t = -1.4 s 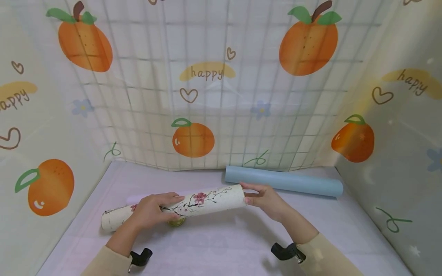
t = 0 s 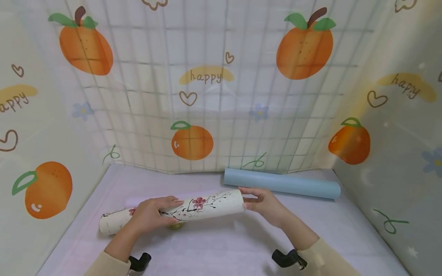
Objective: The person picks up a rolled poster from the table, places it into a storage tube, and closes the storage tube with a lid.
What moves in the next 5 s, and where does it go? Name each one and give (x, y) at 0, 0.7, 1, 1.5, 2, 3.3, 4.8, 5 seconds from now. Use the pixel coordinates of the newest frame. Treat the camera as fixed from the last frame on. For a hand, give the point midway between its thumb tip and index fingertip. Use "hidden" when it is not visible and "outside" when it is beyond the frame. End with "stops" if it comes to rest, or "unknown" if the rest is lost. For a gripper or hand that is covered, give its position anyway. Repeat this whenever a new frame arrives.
white floral-patterned tube: (173, 211) (172, 211) (170, 209) (169, 202) (163, 194) (156, 184) stops
left hand: (197, 208) (196, 209) (195, 206) (193, 200) (188, 191) (185, 180) stops
right hand: (253, 195) (251, 194) (251, 192) (255, 187) (264, 183) (280, 174) (286, 174) (285, 175)

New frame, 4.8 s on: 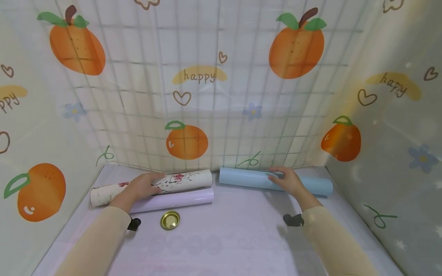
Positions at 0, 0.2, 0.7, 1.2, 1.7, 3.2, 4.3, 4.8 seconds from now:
light blue storage tube: (276, 181) (276, 181) (276, 181) (276, 181) (276, 183) (284, 192) (288, 201) (286, 202)
left hand: (180, 180) (181, 179) (182, 180) (182, 189) (182, 197) (181, 201) (178, 199) (180, 196)
right hand: (280, 172) (279, 173) (273, 175) (272, 177) (270, 179) (277, 187) (280, 194) (278, 196)

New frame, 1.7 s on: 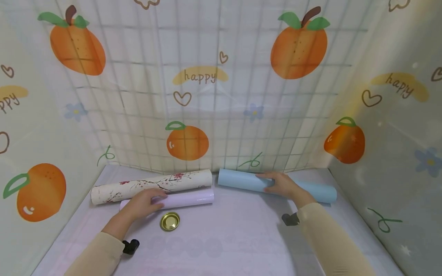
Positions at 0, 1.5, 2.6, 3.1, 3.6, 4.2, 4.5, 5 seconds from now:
light blue storage tube: (277, 185) (285, 194) (290, 203) (287, 204) (286, 205) (282, 206) (281, 206) (278, 206)
rolled lavender poster: (167, 202) (167, 203) (165, 201) (168, 198) (171, 199) (173, 199) (176, 200) (184, 202)
left hand: (182, 198) (181, 202) (178, 200) (180, 197) (183, 198) (188, 197) (190, 198) (198, 199)
right hand: (272, 181) (278, 189) (281, 196) (280, 198) (278, 199) (275, 200) (274, 201) (271, 202)

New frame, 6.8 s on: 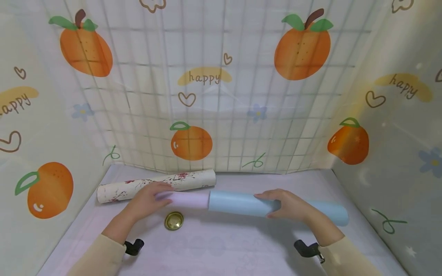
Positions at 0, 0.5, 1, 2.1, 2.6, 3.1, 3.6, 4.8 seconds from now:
left hand: (189, 193) (181, 194) (181, 196) (187, 198) (190, 199) (195, 199) (199, 200) (206, 201)

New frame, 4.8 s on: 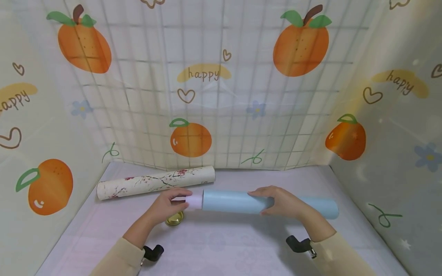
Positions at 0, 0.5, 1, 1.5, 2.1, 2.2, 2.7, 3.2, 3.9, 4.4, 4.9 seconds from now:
left hand: (205, 197) (208, 198) (208, 199) (211, 198) (209, 196) (210, 197) (212, 197) (215, 198) (213, 198) (205, 199) (198, 200)

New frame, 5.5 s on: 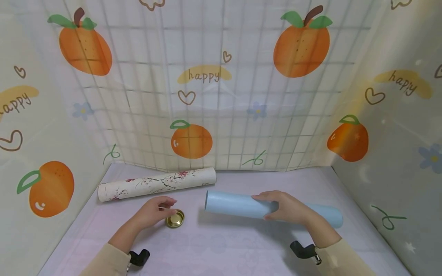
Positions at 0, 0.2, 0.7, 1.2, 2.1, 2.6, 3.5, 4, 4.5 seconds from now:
round gold lid: (175, 219) (175, 219) (175, 218) (175, 218) (174, 218) (176, 214) (185, 199) (192, 199) (198, 201)
left hand: (192, 204) (191, 206) (192, 212) (194, 214) (194, 216) (197, 212) (204, 196) (211, 195) (215, 196)

